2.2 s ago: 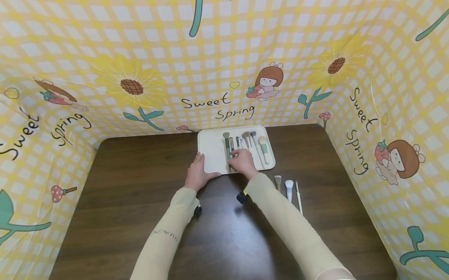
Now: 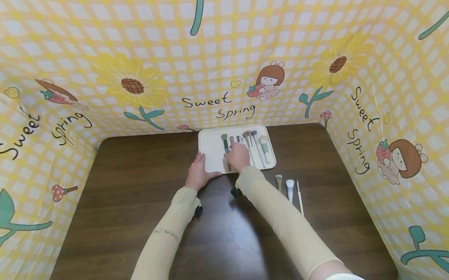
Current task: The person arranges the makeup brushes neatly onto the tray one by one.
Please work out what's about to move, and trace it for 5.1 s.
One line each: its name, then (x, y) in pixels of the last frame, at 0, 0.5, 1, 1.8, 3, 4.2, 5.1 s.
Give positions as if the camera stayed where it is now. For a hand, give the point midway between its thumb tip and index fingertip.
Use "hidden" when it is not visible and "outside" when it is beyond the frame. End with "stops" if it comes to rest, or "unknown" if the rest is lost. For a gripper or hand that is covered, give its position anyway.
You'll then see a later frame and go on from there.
olive-gold makeup brush: (279, 184) (279, 184) (279, 184) (279, 184) (279, 199) (275, 196) (261, 179)
right hand: (221, 153) (228, 143) (242, 140) (271, 152) (272, 196) (268, 193) (255, 179)

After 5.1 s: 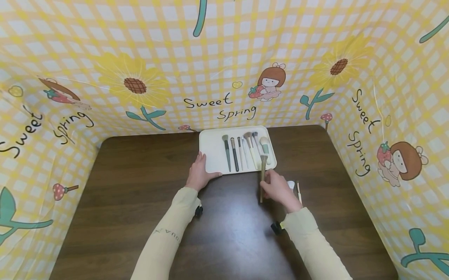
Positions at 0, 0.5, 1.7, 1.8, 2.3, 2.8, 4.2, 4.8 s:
olive-gold makeup brush: (262, 179) (255, 169) (227, 151) (226, 151) (221, 153) stops
right hand: (255, 180) (247, 175) (222, 157) (220, 156) (216, 159) (217, 164) (225, 135) (253, 141)

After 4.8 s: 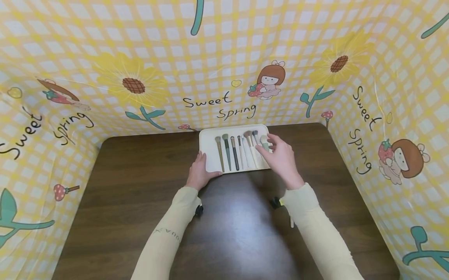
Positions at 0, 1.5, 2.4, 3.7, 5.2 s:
white and lavender makeup brush: (292, 221) (292, 203) (291, 200) (276, 179) (250, 160)
right hand: (253, 140) (283, 203) (282, 202) (267, 177) (241, 163)

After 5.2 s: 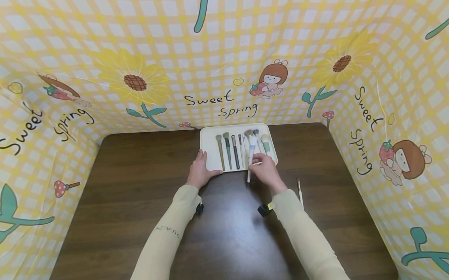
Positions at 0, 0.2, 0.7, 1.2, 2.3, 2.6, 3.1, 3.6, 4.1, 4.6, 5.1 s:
white and lavender makeup brush: (250, 159) (245, 156) (235, 152) (225, 144) (212, 152) stops
right hand: (242, 162) (237, 159) (227, 152) (217, 149) (209, 159) (210, 157) (211, 150) (227, 119) (252, 116) (283, 126) (300, 144)

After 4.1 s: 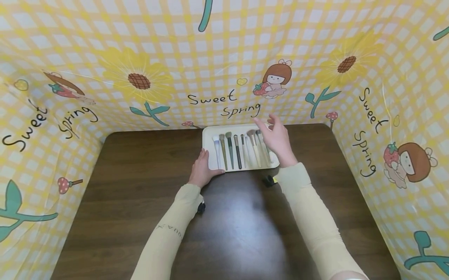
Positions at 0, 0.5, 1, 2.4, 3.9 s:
thin cream makeup brush: (304, 199) (304, 199) (304, 199) (303, 202) (267, 160)
right hand: (255, 116) (286, 127) (303, 145) (294, 206) (260, 165)

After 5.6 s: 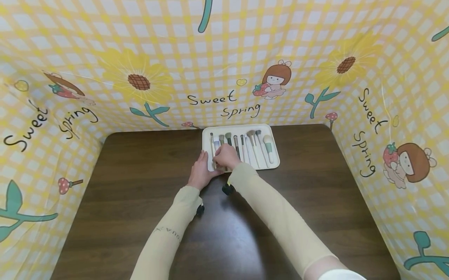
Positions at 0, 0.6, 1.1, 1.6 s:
right hand: (209, 159) (208, 163) (209, 162) (226, 142)

